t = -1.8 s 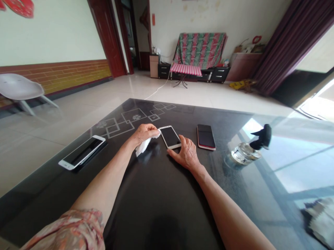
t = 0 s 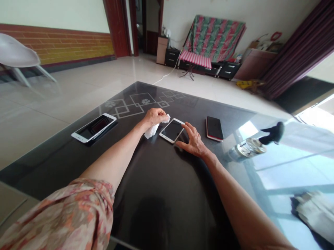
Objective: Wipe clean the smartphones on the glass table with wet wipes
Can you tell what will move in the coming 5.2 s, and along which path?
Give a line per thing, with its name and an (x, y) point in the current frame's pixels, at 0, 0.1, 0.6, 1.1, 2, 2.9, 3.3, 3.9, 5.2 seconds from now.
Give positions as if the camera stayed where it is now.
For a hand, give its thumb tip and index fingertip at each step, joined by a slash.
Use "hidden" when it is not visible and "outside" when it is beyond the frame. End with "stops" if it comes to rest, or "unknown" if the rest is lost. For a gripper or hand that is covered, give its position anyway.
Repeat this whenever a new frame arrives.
white wet wipe: (153, 128) (151, 133) (154, 137) (157, 137) (158, 137) (160, 137) (159, 137) (160, 137) (157, 135)
left hand: (168, 119)/(165, 119) (167, 123)/(164, 121) (162, 134)/(163, 132) (164, 137)/(165, 137) (162, 136)/(165, 136) (165, 136)/(166, 136) (164, 136)/(166, 136) (165, 136)/(166, 137) (164, 133)/(165, 133)

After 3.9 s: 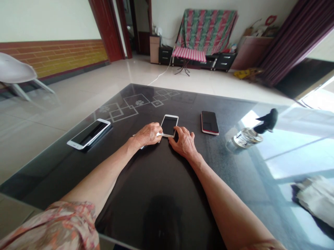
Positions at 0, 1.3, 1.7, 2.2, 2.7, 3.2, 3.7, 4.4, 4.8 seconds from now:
white smartphone: (169, 126) (170, 123) (168, 123) (167, 123) (170, 124) (171, 124) (173, 120) (178, 109) (175, 108)
white wet wipe: (155, 136) (151, 134) (150, 131) (149, 130) (149, 129) (150, 130) (149, 127) (158, 121) (157, 120)
left hand: (160, 134)/(161, 135) (158, 131)/(159, 132) (156, 126)/(157, 126) (154, 125)/(155, 124) (154, 125)/(155, 124) (156, 126)/(156, 124) (153, 125)/(155, 121) (165, 109)/(165, 109) (162, 108)/(160, 108)
right hand: (171, 137)/(173, 128) (177, 137)/(176, 127) (171, 137)/(176, 127) (160, 133)/(173, 121) (171, 134)/(178, 121) (173, 134)/(178, 122) (176, 127)/(179, 121) (187, 114)/(182, 115) (181, 117)/(180, 115)

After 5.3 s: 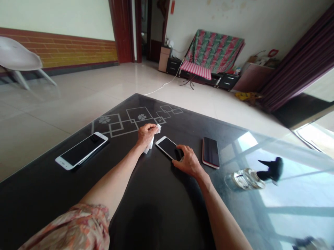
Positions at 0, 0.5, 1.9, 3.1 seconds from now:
white smartphone: (170, 149) (171, 151) (173, 153) (170, 134)
white wet wipe: (151, 140) (157, 140) (195, 158) (178, 147)
left hand: (158, 128)/(156, 127) (164, 127)/(163, 128) (173, 163)/(181, 150) (167, 140)/(168, 128)
right hand: (175, 161)/(177, 148) (179, 143)/(178, 139) (198, 147)/(198, 149) (180, 139)/(178, 137)

